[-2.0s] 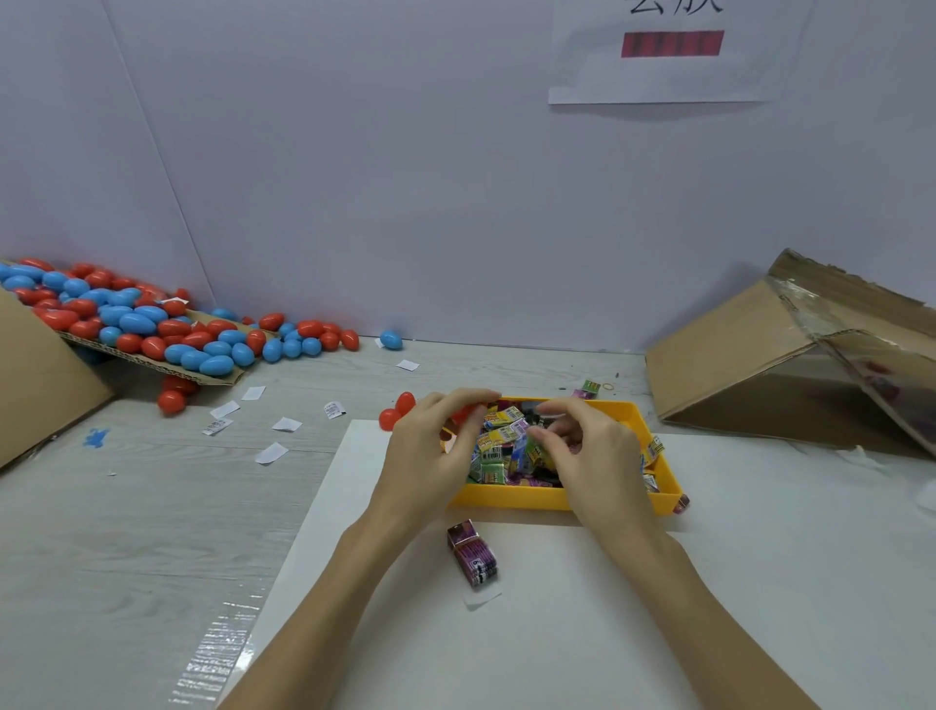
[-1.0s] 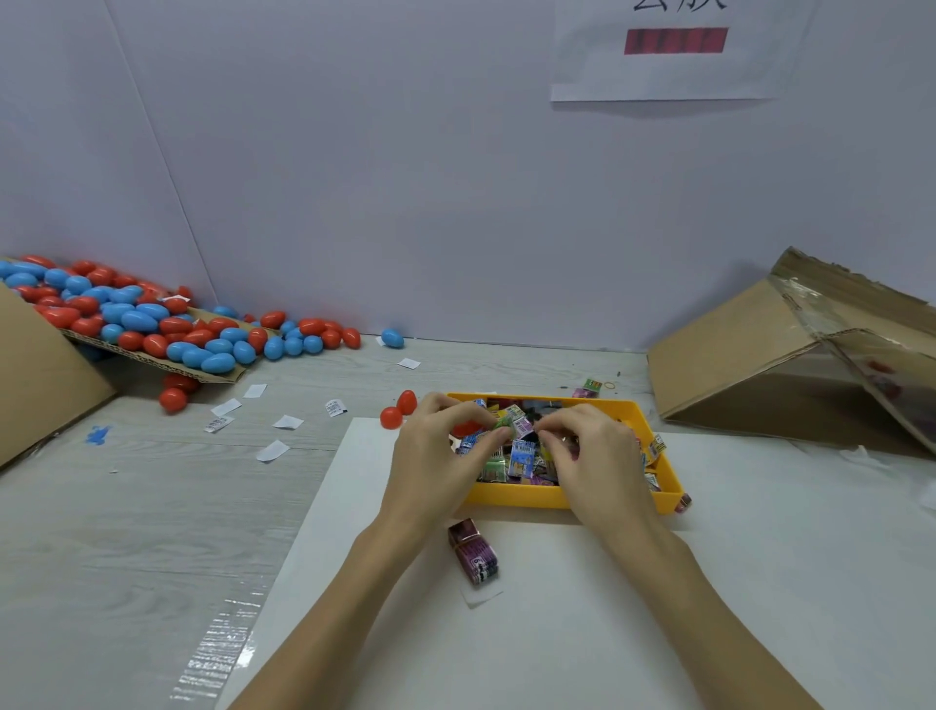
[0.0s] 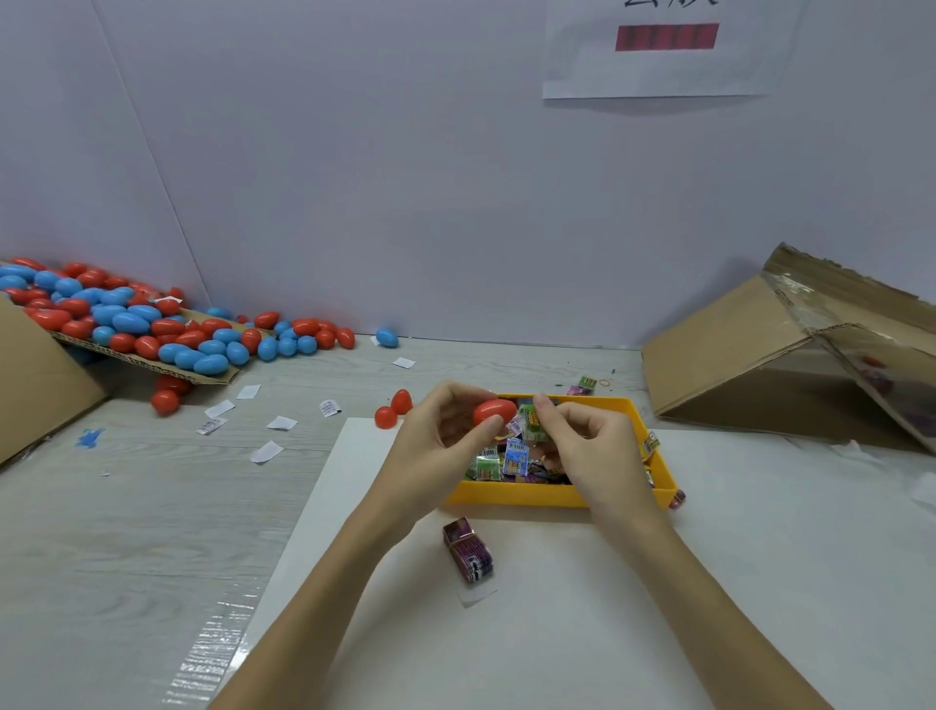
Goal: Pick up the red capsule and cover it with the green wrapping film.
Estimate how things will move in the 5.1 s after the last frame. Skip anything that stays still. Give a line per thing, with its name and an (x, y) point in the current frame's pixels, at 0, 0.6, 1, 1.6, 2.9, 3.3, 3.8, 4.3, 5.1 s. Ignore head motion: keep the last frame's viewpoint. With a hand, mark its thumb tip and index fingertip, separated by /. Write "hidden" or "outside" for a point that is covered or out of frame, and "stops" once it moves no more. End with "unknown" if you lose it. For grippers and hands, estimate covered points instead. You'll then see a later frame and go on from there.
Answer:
red capsule: (494, 411) (496, 411) (496, 407) (499, 401) (506, 412) (513, 414) (510, 422) (508, 424) (501, 416)
green wrapping film: (534, 422) (515, 414) (518, 404) (521, 404) (519, 425) (519, 420) (519, 418) (517, 422) (509, 415)
left hand: (500, 419)/(494, 400) (502, 419)/(505, 386) (502, 418)/(496, 392) (509, 421)/(500, 376) (503, 427)/(503, 391) (522, 434)/(521, 385) (494, 444)/(508, 404) (503, 443)/(508, 408) (506, 432)/(501, 390)
right hand: (539, 394)/(529, 436) (522, 405)/(512, 412) (523, 405)/(525, 393) (520, 404)/(510, 399) (515, 403)/(488, 413) (524, 392)/(495, 412) (490, 431)/(508, 405) (482, 433)/(508, 403) (511, 419)/(508, 408)

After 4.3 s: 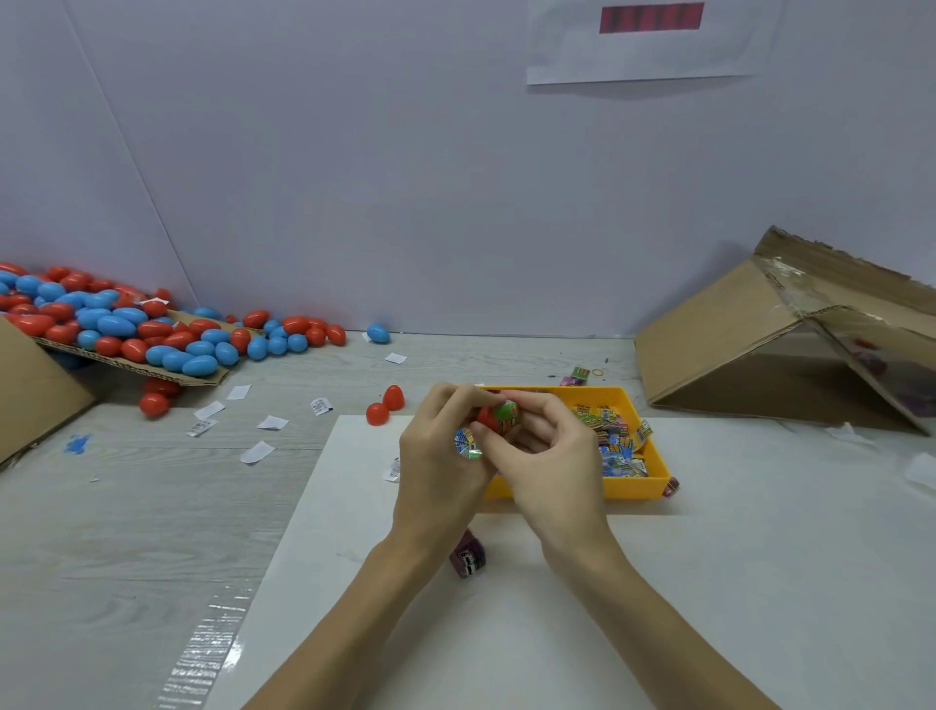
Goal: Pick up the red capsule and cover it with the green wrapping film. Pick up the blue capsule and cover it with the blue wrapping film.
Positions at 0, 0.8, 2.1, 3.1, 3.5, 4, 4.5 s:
blue capsule: hidden hidden hidden (465, 410) (482, 413) (443, 398) (441, 390)
left hand: (493, 436)/(497, 401) (496, 425)/(490, 383) (311, 363)/(296, 354) (485, 422)/(471, 378) (495, 429)/(483, 381) (453, 396)/(454, 380) (428, 379)/(443, 381)
right hand: (471, 427)/(497, 395) (500, 412)/(497, 401) (511, 417)/(501, 422) (513, 417)/(499, 394) (487, 441)/(486, 391) (520, 424)/(525, 431) (515, 432)/(521, 431)

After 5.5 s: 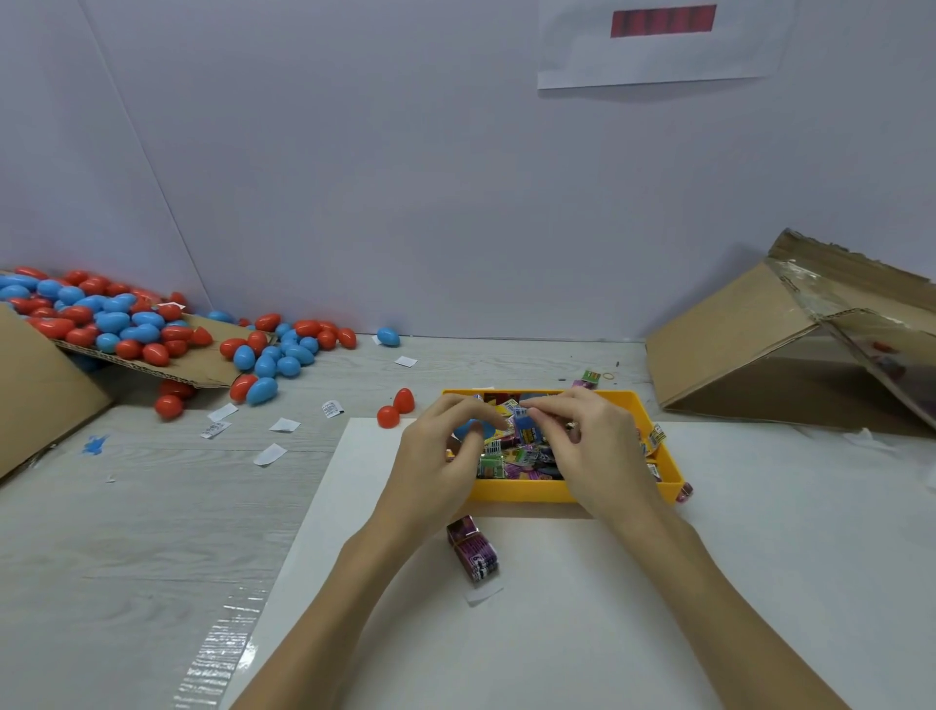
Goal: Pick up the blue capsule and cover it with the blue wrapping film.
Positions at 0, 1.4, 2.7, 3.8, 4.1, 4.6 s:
blue capsule: (472, 429) (497, 433) (496, 428) (499, 416) stops
blue wrapping film: (525, 426) (531, 431) (528, 431) (518, 421) stops
left hand: (470, 425)/(503, 425) (502, 431)/(502, 412) (504, 425)/(498, 400) (505, 430)/(502, 389) (499, 424)/(492, 384) (494, 417)/(492, 383)
right hand: (535, 410)/(526, 396) (540, 404)/(540, 391) (540, 406)/(538, 395) (524, 397)/(523, 389) (519, 396)/(522, 385) (519, 404)/(510, 397)

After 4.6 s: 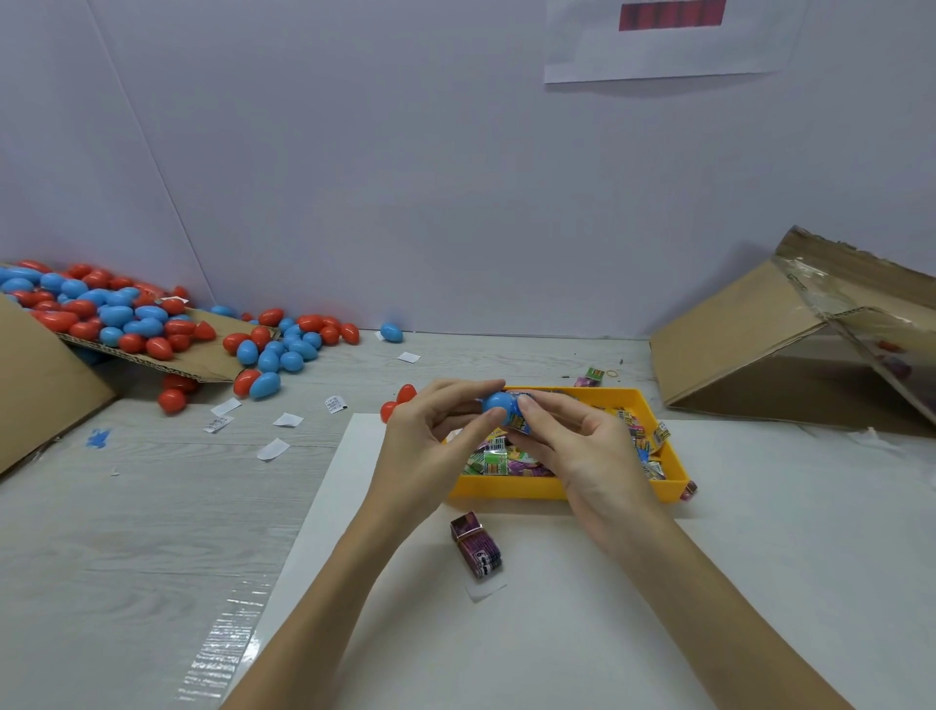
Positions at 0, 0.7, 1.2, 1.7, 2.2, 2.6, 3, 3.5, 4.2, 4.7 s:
blue capsule: (502, 408) (496, 406) (496, 407) (498, 408) (500, 411) (499, 410) (501, 405) (503, 409) (509, 420) (512, 425)
left hand: (499, 414)/(497, 380) (485, 405)/(497, 374) (481, 404)/(498, 376) (482, 404)/(499, 373) (486, 407)/(492, 367) (487, 409)/(496, 378) (518, 426)/(502, 370) (515, 428)/(509, 363) (504, 421)/(503, 383) (500, 422)/(503, 389)
right hand: (523, 401)/(514, 393) (519, 402)/(513, 387) (517, 405)/(511, 383) (525, 400)/(512, 376) (523, 403)/(525, 375) (517, 407)/(523, 383) (524, 399)/(523, 386) (520, 410)/(501, 406) stops

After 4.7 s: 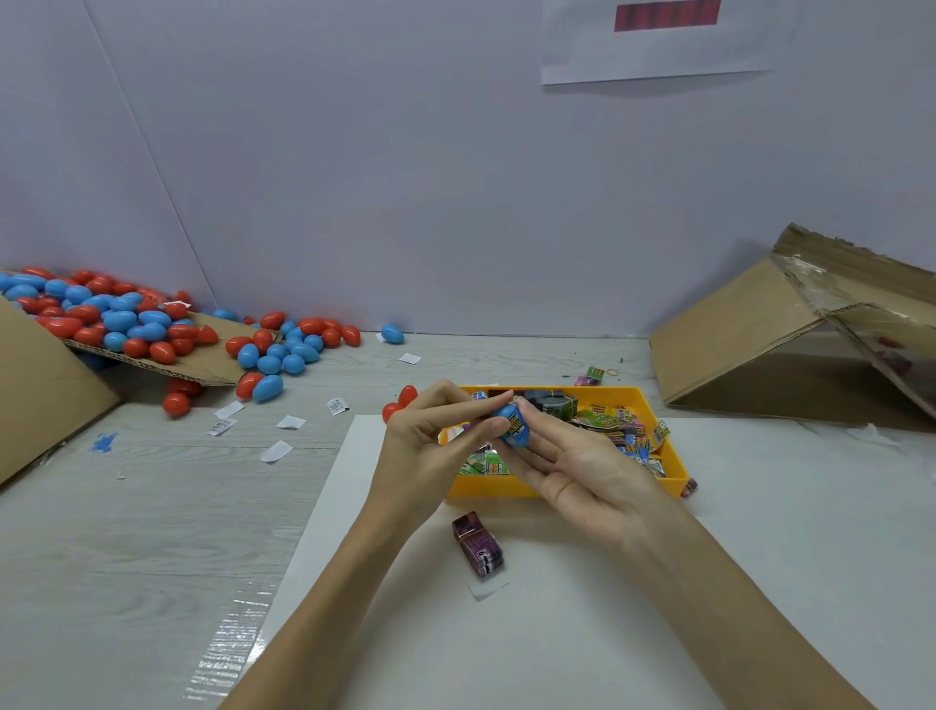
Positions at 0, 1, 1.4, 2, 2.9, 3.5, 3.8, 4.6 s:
blue capsule: (512, 425) (522, 423) (517, 416) (508, 407) (514, 409) (517, 401) (515, 406) (543, 398)
blue wrapping film: (515, 425) (524, 423) (517, 412) (510, 404) (515, 406) (517, 399) (515, 404) (543, 397)
left hand: (500, 422)/(503, 389) (513, 441)/(516, 397) (500, 437)/(500, 397) (484, 431)/(484, 407) (497, 427)/(494, 401) (496, 419)/(504, 380) (496, 428)/(500, 385) (506, 429)/(505, 386)
right hand: (514, 404)/(494, 406) (495, 430)/(520, 402) (491, 424)/(512, 404) (491, 424)/(511, 386) (490, 417)/(515, 393) (507, 417)/(516, 381) (498, 415)/(510, 390) (533, 411)/(543, 371)

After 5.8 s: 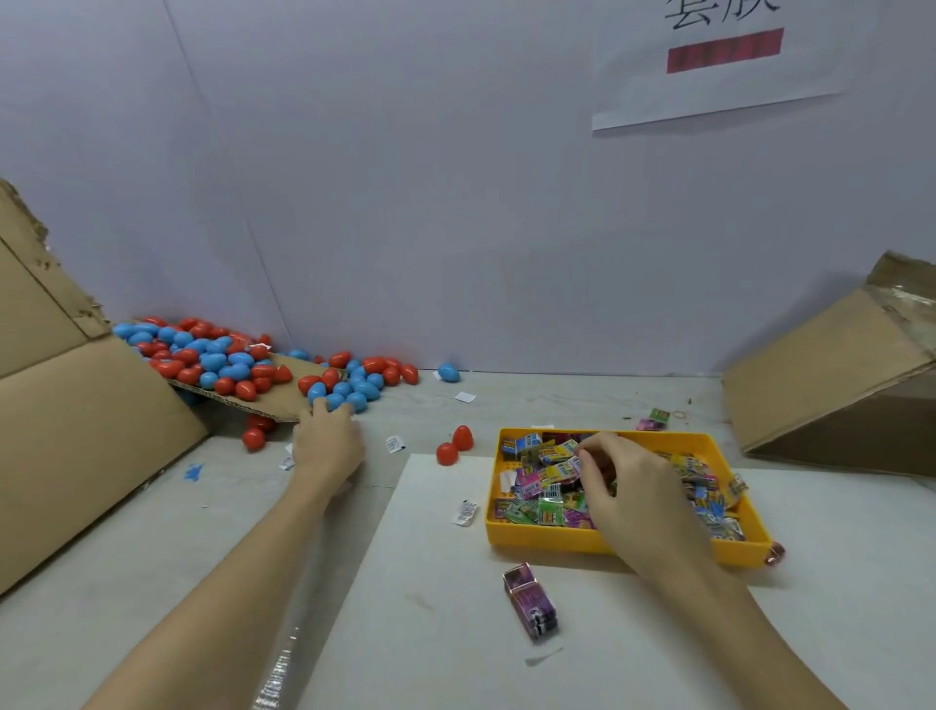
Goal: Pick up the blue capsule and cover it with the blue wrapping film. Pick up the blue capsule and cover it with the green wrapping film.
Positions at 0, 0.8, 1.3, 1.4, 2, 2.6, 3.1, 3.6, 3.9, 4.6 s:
blue capsule: hidden (559, 455) (531, 439) (514, 441) (479, 438) (481, 458) (481, 463) (495, 449) (531, 459) (545, 465)
green wrapping film: hidden hidden hidden hidden hidden hidden (554, 463) (581, 454) stops
left hand: (351, 423)/(347, 410) (555, 458)/(563, 426) (538, 436)/(538, 409) (508, 432)/(527, 415) (483, 427)/(504, 426) (512, 451)/(522, 447) (546, 444)/(543, 449) (530, 438)/(544, 422) (566, 466)/(554, 432) (568, 473)/(554, 439)
right hand: (581, 452)/(575, 453) (566, 465)/(558, 413) (568, 464)/(565, 439) (567, 467)/(562, 467) (545, 486)/(549, 504) (551, 481)/(547, 501) (604, 420)/(563, 455) (590, 447)/(587, 446) (590, 447)/(594, 445) (593, 440)/(580, 448)

